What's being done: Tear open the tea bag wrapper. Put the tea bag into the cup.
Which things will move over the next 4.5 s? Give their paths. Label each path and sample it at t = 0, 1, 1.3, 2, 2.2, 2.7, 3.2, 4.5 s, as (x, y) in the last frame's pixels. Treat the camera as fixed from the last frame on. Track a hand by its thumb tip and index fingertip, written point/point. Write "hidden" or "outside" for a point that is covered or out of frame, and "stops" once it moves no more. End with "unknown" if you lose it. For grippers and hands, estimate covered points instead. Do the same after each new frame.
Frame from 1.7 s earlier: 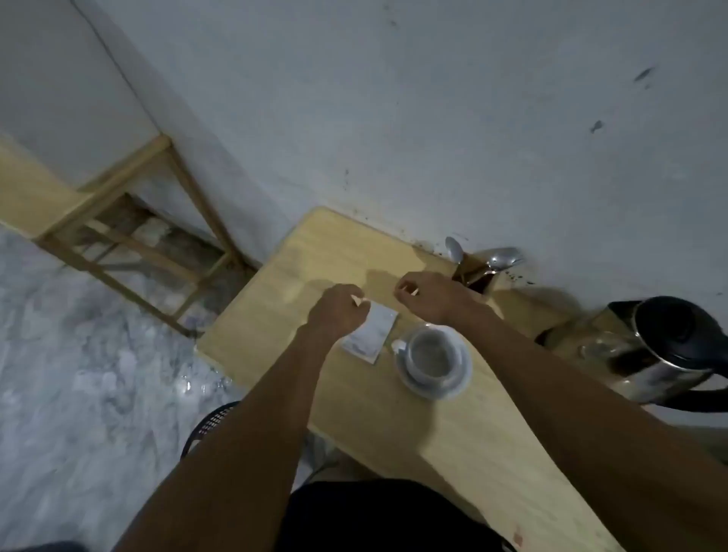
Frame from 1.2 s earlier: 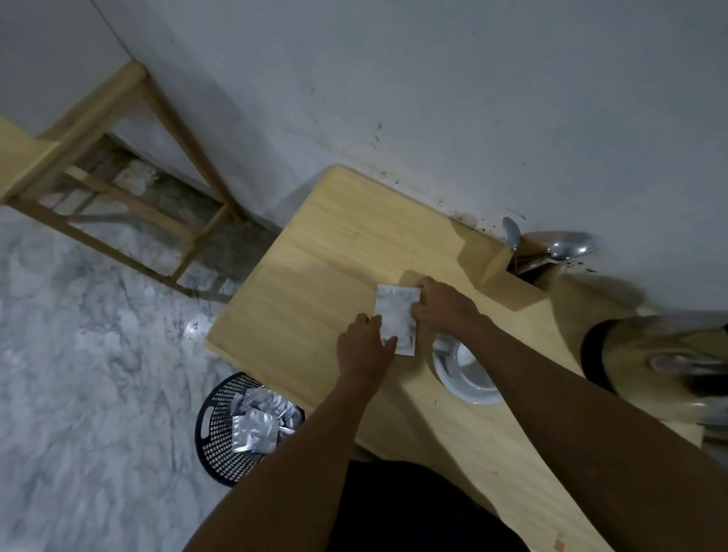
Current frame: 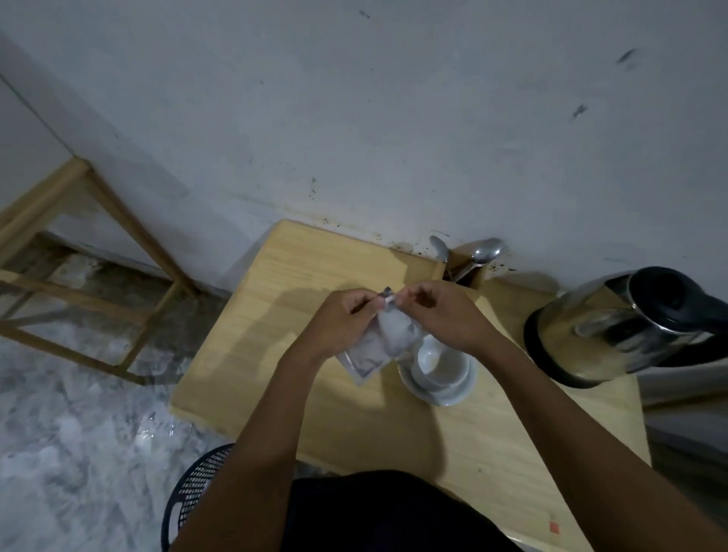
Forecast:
silver foil tea sachet: (380, 338) (381, 319) (380, 316) (385, 309) (391, 301) (381, 313) (368, 301) (385, 323)
left hand: (382, 298)/(389, 310) (388, 278)/(391, 292) (383, 263)/(391, 279) (396, 270)/(405, 281) (391, 269)/(404, 281) (388, 276)/(396, 284) (365, 267)/(376, 269) (380, 292)/(387, 291)
right hand: (397, 299)/(395, 302) (399, 279)/(401, 283) (398, 270)/(398, 273) (406, 274)/(405, 273) (409, 278)/(408, 277) (417, 285)/(417, 284) (446, 294)/(444, 291) (406, 329)/(403, 332)

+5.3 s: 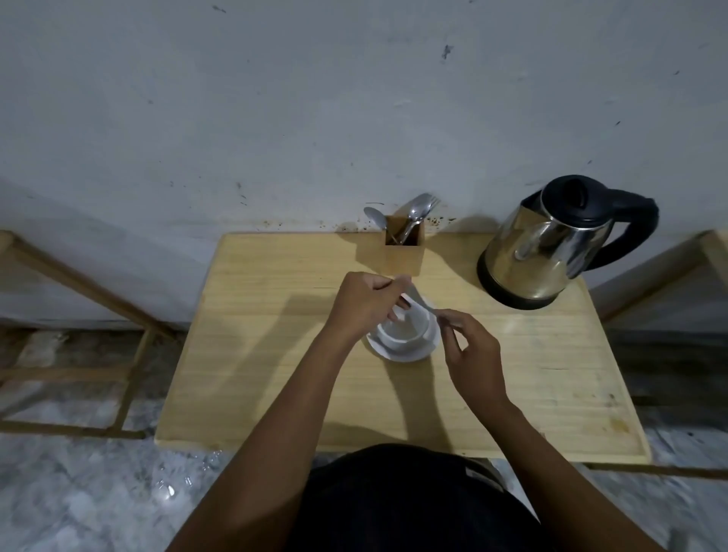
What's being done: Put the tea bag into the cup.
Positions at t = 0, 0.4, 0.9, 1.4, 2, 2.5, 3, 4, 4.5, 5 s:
left hand: (406, 275)/(407, 300) (379, 329)/(372, 315) (374, 331)/(377, 331) (375, 329)/(378, 326) (382, 302)/(386, 303) (384, 303)/(387, 307) (391, 302)/(391, 305) (392, 299)/(394, 301) (392, 299)/(393, 301) (394, 302)/(398, 306)
right hand: (446, 326)/(439, 315) (446, 320)/(446, 302) (440, 305)/(436, 280) (433, 302)/(433, 292) (427, 300)/(427, 291) (427, 296)/(429, 291) (428, 297)/(429, 292) (425, 296)/(426, 293) (429, 295)/(431, 294) (417, 300)/(418, 301)

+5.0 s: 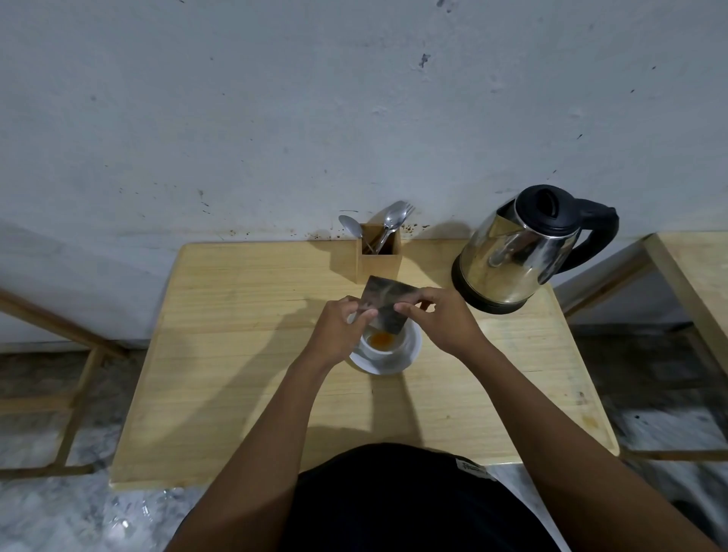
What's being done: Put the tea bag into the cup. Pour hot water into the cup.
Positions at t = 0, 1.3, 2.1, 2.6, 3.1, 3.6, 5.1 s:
silver foil tea sachet: (386, 304) (393, 303) (365, 275) (316, 332) (328, 337) (318, 334) (318, 334)
left hand: (373, 310)/(377, 314) (380, 309)/(375, 308) (350, 291)/(355, 298) (301, 317)/(303, 325) (333, 348)/(328, 334) (345, 323)/(343, 318) (359, 324)/(361, 339)
right hand: (397, 308)/(398, 309) (405, 297)/(408, 296) (390, 303)/(392, 314) (375, 340)/(396, 302) (372, 346)/(390, 304) (398, 316)/(411, 294) (577, 190)/(577, 221)

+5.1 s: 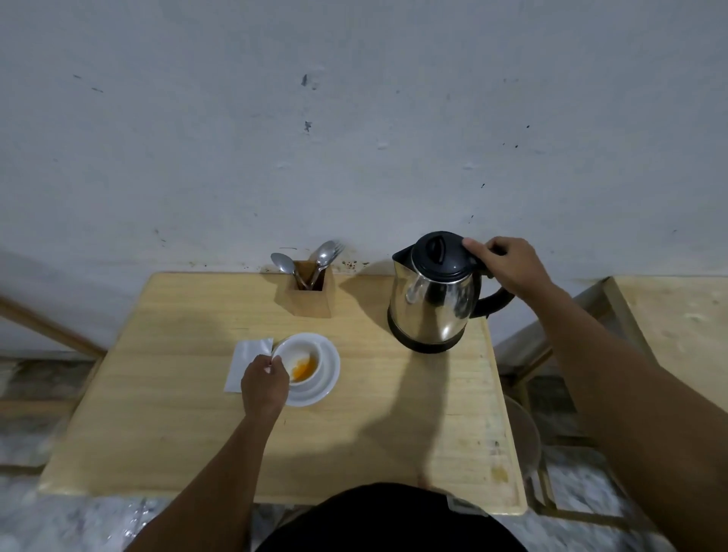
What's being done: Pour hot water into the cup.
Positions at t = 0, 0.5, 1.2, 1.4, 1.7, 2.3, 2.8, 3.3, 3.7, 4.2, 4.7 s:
steel electric kettle with black handle: (437, 291) (434, 291) (408, 291) (393, 309) (379, 324) (367, 327) (364, 319) (377, 311) (383, 306) (385, 299) (386, 291)
left hand: (274, 355)/(278, 370) (276, 356)/(282, 378) (273, 363)/(283, 368) (272, 362)/(278, 355) stops
right hand: (466, 238)/(480, 265) (467, 243)/(505, 272) (416, 236)/(462, 264) (373, 255)/(428, 269) (324, 279)/(355, 270) (280, 307)/(314, 283) (272, 306)/(303, 281) (281, 300)/(314, 271) (283, 295)/(320, 266) (284, 291)/(321, 261) (277, 289)/(314, 257)

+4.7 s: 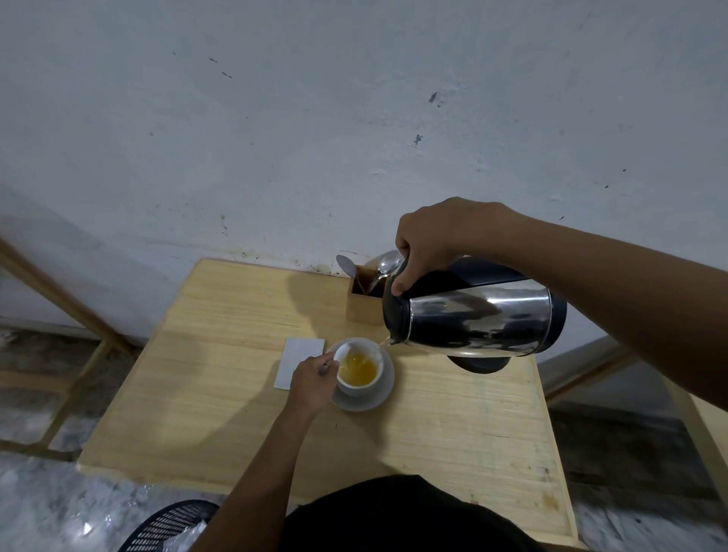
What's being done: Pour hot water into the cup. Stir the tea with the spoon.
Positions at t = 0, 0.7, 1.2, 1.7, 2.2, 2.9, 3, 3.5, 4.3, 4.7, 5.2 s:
steel electric kettle with black handle: (473, 307) (474, 304) (473, 307) (469, 316) (457, 328) (493, 308) (495, 308) (488, 311) (490, 313) (510, 310) (510, 310)
left hand: (334, 361)/(333, 351) (335, 361)/(333, 352) (335, 361)/(335, 352) (335, 361)/(334, 353) (330, 362)/(328, 355) (331, 360)/(339, 366) (332, 358)/(338, 364) (333, 360)/(344, 377) (336, 360)/(341, 374) (333, 359)/(337, 370) (336, 355)/(336, 364)
right hand: (388, 292)/(419, 265) (386, 289)/(419, 262) (387, 291)/(417, 266) (392, 294)/(423, 270) (428, 272)/(459, 276) (565, 264)/(570, 298) (568, 266)/(569, 298) (564, 273)/(561, 299) (560, 271)/(555, 270) (414, 283)/(407, 284) (364, 281)/(371, 286)

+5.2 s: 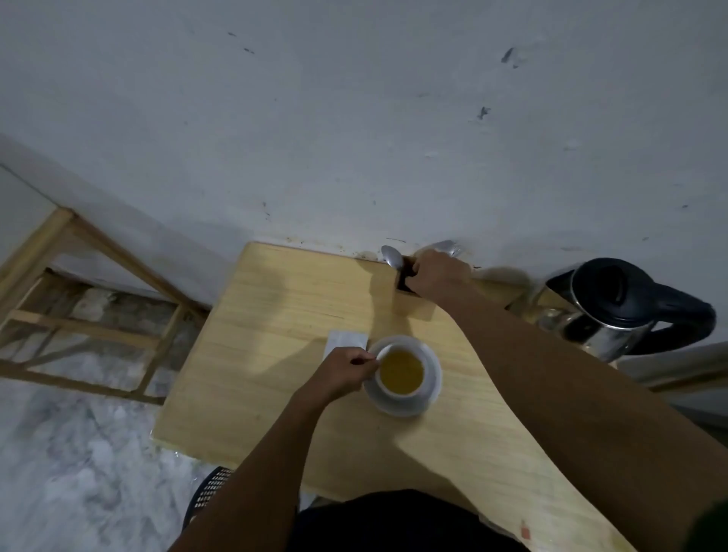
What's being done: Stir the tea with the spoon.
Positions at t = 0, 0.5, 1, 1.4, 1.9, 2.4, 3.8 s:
metal spoon: (396, 261) (409, 258) (457, 312) (433, 360) (413, 386) (403, 364) (406, 370)
right hand: (412, 276)/(419, 281) (415, 266)/(420, 276) (448, 316)/(450, 317) (444, 382)/(435, 372) (446, 397)/(441, 387) (432, 361)/(432, 361) (431, 360)/(432, 361)

